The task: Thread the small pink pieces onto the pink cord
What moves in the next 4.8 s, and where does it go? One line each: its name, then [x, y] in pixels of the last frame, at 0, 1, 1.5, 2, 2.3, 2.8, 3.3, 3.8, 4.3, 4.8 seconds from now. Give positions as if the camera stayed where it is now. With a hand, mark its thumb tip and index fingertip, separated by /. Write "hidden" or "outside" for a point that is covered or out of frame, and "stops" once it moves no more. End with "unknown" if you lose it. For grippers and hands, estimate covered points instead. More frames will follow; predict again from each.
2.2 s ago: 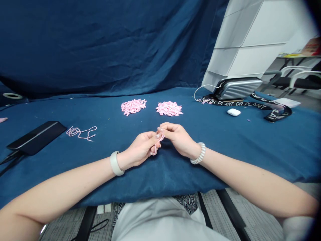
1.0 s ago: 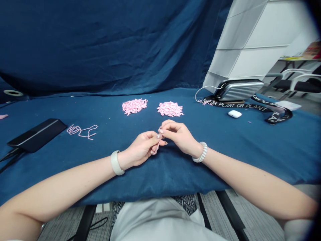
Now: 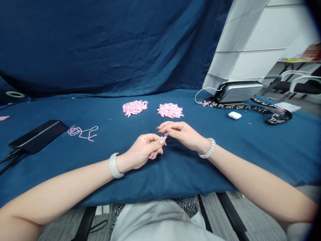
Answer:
pink cord: [162, 141] [163, 139] [161, 139] [160, 139] [160, 138] [161, 138] [160, 140] [162, 138] [164, 135] [166, 133]
left hand: [166, 141]/[164, 146] [166, 139]/[165, 144] [164, 138]/[161, 145] [164, 138]/[160, 146] [163, 137]/[162, 142] [164, 139]/[163, 143] [163, 139]/[162, 142] [165, 139]/[164, 144] [164, 137]/[166, 139] [166, 143]/[168, 143]
right hand: [165, 132]/[159, 134] [161, 130]/[163, 137] [163, 138]/[158, 136] [161, 139]/[159, 138] [161, 134]/[161, 137] [162, 135]/[161, 137] [159, 139]/[154, 137] [160, 132]/[161, 137] [165, 128]/[165, 134] [167, 124]/[167, 129]

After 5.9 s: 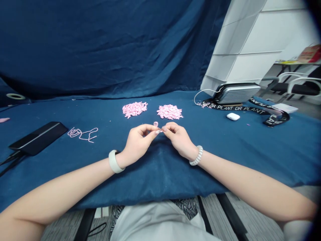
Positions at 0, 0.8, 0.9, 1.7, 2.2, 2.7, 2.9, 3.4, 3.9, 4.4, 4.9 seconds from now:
pink cord: [157, 126] [160, 134] [160, 135] [161, 142] [161, 140] [162, 142] [161, 139] [159, 135] [157, 137] [159, 139] [160, 141]
left hand: [159, 131]/[159, 130] [163, 136]/[162, 139] [164, 137]/[162, 142] [165, 147]/[161, 147] [165, 143]/[160, 145] [164, 143]/[161, 145] [162, 139]/[159, 141] [160, 135]/[158, 137] [158, 134]/[156, 138] [161, 138]/[157, 141] [161, 140]/[160, 143]
right hand: [162, 128]/[162, 132] [162, 130]/[162, 134] [161, 132]/[162, 135] [157, 141]/[160, 144] [160, 136]/[164, 146] [159, 139]/[163, 146] [161, 137]/[165, 143] [163, 133]/[163, 138] [161, 140]/[162, 142] stops

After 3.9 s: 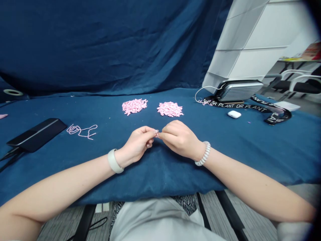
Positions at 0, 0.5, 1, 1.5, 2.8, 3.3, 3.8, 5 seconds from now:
pink cord: [157, 135] [159, 136] [160, 138] [159, 136] [163, 126] [162, 129] [160, 130] [159, 131]
left hand: [158, 132]/[156, 135] [161, 135]/[157, 138] [161, 137]/[160, 140] [160, 135]/[157, 135] [155, 126]/[158, 127] [163, 129]/[163, 134] [159, 130]/[158, 135] [159, 128]/[155, 136]
right hand: [161, 137]/[162, 139] [161, 138]/[160, 138] [162, 138]/[161, 140] [163, 137]/[160, 137] [167, 126]/[162, 128] [163, 129]/[160, 131] [162, 131]/[159, 131] [159, 132]/[160, 138]

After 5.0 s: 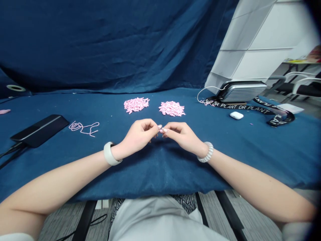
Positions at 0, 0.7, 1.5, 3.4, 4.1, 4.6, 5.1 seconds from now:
pink cord: [81, 128] [81, 128] [81, 128] [90, 125] [126, 129] [163, 134] [152, 143]
pink cord: [87, 129] [87, 129] [87, 129] [85, 128] [96, 130] stops
left hand: [162, 127]/[157, 134] [159, 126]/[157, 134] [160, 131]/[158, 136] [104, 104]/[99, 108] [163, 140]/[167, 141] [154, 131]/[153, 133] [152, 131]/[153, 132]
right hand: [162, 131]/[162, 137] [161, 130]/[164, 137] [160, 131]/[161, 138] [160, 143]/[156, 136] [157, 138]/[156, 143] [170, 124]/[168, 127] [157, 146]/[157, 147]

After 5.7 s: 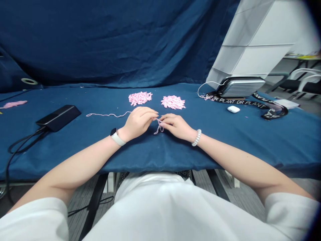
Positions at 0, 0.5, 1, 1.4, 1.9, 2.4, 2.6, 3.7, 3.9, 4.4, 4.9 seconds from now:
pink cord: [160, 126] [167, 111] [168, 109] [162, 117] [167, 116] [169, 116] [171, 115] [160, 124] [160, 125] [160, 126] [163, 129]
left hand: [153, 118]/[157, 118] [154, 118]/[154, 120] [147, 106]/[145, 113] [139, 95]/[140, 105] [154, 109]/[155, 108] [155, 114]/[156, 112] [155, 114]/[154, 114] [162, 121]/[162, 119] [163, 122]/[164, 119] [163, 123]/[160, 124] [163, 122]/[162, 123]
right hand: [160, 125]/[158, 128] [180, 104]/[177, 110] [190, 99]/[193, 104] [175, 109]/[174, 109] [188, 102]/[187, 98] [192, 99]/[194, 93] [193, 97]/[196, 95] [162, 119]/[162, 115] [161, 121]/[163, 114] [159, 122]/[160, 116] [164, 117]/[160, 115]

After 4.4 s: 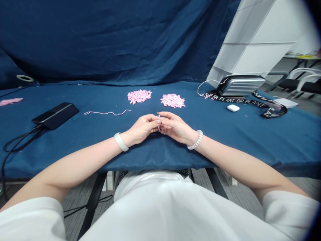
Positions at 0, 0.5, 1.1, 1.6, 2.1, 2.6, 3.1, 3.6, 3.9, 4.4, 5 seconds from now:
pink cord: [160, 125] [162, 127] [162, 128] [162, 129] [162, 132] [161, 132] [162, 130] [161, 132] [163, 124] [170, 113] [164, 122]
left hand: [162, 122]/[160, 123] [163, 120]/[161, 122] [165, 123]/[164, 127] [165, 124]/[166, 128] [165, 127]/[165, 130] [164, 124]/[163, 128] [164, 124]/[165, 126] [163, 124]/[162, 127] [164, 124]/[164, 126] [164, 123]/[164, 126] [160, 124]/[163, 131]
right hand: [159, 121]/[159, 115] [163, 115]/[160, 114] [159, 118]/[161, 121] [161, 121]/[159, 122] [162, 126]/[159, 126] [161, 120]/[163, 123] [164, 116]/[160, 116] [162, 124]/[161, 123] [163, 113]/[166, 118] [181, 97]/[182, 104] [164, 116]/[166, 120]

